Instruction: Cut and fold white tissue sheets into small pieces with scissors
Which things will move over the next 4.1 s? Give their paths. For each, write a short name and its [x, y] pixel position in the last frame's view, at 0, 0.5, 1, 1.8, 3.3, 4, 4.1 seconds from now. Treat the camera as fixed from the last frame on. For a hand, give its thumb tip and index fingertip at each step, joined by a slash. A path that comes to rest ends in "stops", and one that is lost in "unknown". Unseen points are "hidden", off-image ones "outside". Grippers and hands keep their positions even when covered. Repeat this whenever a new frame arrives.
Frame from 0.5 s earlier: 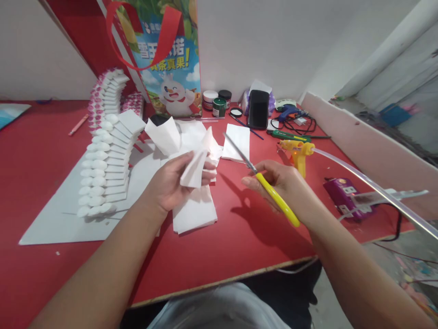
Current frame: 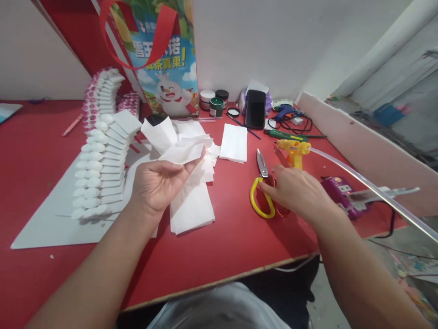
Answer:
white tissue sheet: [183, 154] [164, 165] stops
white tissue sheet: [234, 143] [234, 143] [241, 140] [208, 161] [226, 171] [218, 157] [219, 157]
left hand: [181, 164]/[182, 132] [183, 143]/[202, 141] [194, 151]/[209, 148] [197, 158]/[201, 147] [205, 164]/[202, 169] [201, 155]/[193, 151] [202, 156]/[194, 154]
right hand: [264, 182]/[274, 182] [242, 151]/[242, 147] [248, 145]/[246, 146] [243, 122]/[243, 138] [235, 149]/[240, 149] [234, 150]/[233, 144] [236, 155]/[235, 144]

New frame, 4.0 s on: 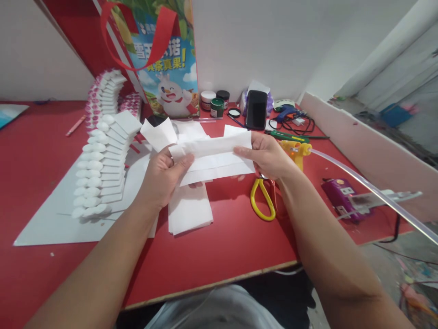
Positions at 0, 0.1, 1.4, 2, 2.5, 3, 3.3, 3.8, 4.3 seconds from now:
yellow and red handled scissors: [264, 190] [264, 190] [264, 190] [264, 190] [264, 190] [264, 190] [264, 190] [265, 187] [273, 175]
white tissue sheet: [213, 158] [213, 158] [207, 196] [207, 197] [207, 193] [219, 176] [218, 176] [209, 165] [206, 156]
left hand: [199, 156]/[192, 152] [200, 157]/[192, 155] [209, 164]/[218, 191] [220, 182]/[212, 210] [219, 182]/[212, 199] [218, 190]/[215, 183] [219, 188]/[214, 193] [213, 180]/[208, 184] [209, 171]/[204, 173]
right hand: [232, 151]/[231, 145] [234, 156]/[233, 145] [253, 176]/[232, 187] [250, 177]/[229, 188] [218, 167]/[222, 168] [233, 162]/[233, 157] [232, 160]/[233, 156] [259, 178]/[263, 167] [262, 188]/[264, 178]

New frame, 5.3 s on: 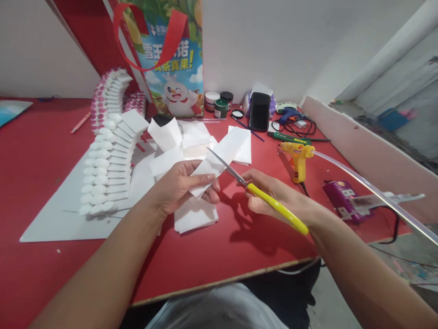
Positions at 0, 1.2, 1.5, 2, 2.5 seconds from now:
yellow and red handled scissors: [255, 189] [250, 186] [262, 182] [266, 189] [266, 194]
white tissue sheet: [217, 162] [204, 171] [182, 151] [160, 137] [160, 137]
left hand: [224, 178]/[216, 179] [218, 175]/[213, 178] [173, 135]/[188, 130] [190, 151]/[206, 142] [202, 166]/[223, 149]
right hand: [243, 202]/[244, 190] [232, 199]/[241, 188] [247, 181]/[260, 178] [264, 186]/[274, 188] [246, 153]/[247, 150]

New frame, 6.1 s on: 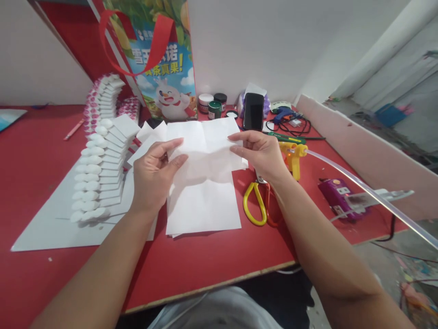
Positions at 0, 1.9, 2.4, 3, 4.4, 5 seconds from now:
white tissue sheet: [204, 150] [206, 162] [208, 159] [219, 168] [218, 175] [214, 165]
left hand: [185, 155]/[183, 141] [195, 162]/[181, 141] [198, 160]/[196, 156] [196, 178]/[202, 177] [221, 198]/[222, 193] [216, 180]/[211, 190]
right hand: [231, 148]/[230, 140] [225, 159]/[228, 144] [228, 156]/[226, 151] [249, 159]/[246, 156] [228, 156]/[241, 156] [241, 154]/[245, 155]

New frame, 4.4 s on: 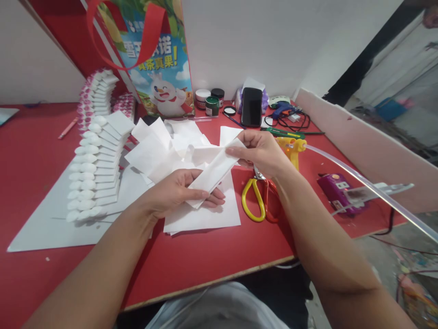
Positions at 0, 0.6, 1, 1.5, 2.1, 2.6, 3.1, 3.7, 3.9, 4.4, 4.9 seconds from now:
yellow and red handled scissors: [259, 189] [259, 189] [256, 185] [276, 178] [243, 189] [238, 188] [239, 187] [261, 179] [268, 187] [260, 195] [260, 195]
white tissue sheet: [215, 172] [209, 161] [201, 158] [194, 149] [199, 156] [201, 159] [198, 161] [171, 155] [169, 148] [145, 137] [145, 137]
white tissue sheet: [203, 205] [203, 205] [203, 205] [203, 205] [203, 205] [203, 205] [203, 205] [203, 205] [203, 205] [203, 205] [210, 151]
left hand: [218, 195]/[219, 190] [213, 176]/[208, 186] [208, 172]/[210, 178] [202, 165]/[206, 166] [207, 170]/[208, 178] [209, 171]/[211, 178] [206, 172]/[210, 177] [169, 146]/[189, 138] [170, 163]/[181, 133] [182, 164]/[184, 149] [133, 130]/[203, 144]
right hand: [225, 152]/[238, 152] [238, 150]/[243, 151] [259, 194]/[263, 181] [271, 183]/[262, 179] [232, 203]/[232, 189] [227, 204]/[230, 190] [225, 200]/[233, 190] [248, 176]/[264, 178] [269, 182]/[275, 185] [227, 215]/[226, 213] [231, 138]/[229, 138]

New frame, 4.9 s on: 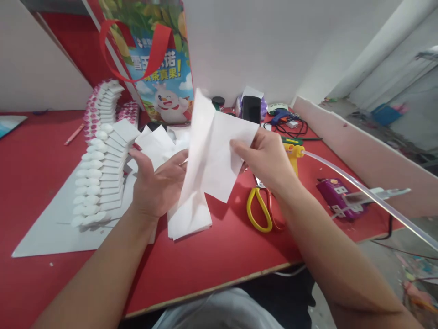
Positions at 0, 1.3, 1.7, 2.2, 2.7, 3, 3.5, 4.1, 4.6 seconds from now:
white tissue sheet: [213, 157] [206, 158] [206, 157] [208, 159] [211, 170] [209, 165] [206, 166] stops
left hand: [144, 139]/[206, 151] [186, 158]/[187, 149] [190, 161]/[190, 148] [190, 160]/[190, 160] [189, 158]/[175, 156] [191, 163]/[192, 155] [197, 166]/[195, 158] [202, 172]/[197, 161] [202, 166]/[201, 163]
right hand: [233, 145]/[231, 144] [228, 158]/[226, 151] [229, 158]/[228, 150] [234, 149]/[236, 151] [236, 149]/[232, 151] [230, 158]/[230, 150] [232, 153]/[233, 153] [226, 165]/[228, 157] [224, 163]/[225, 154]

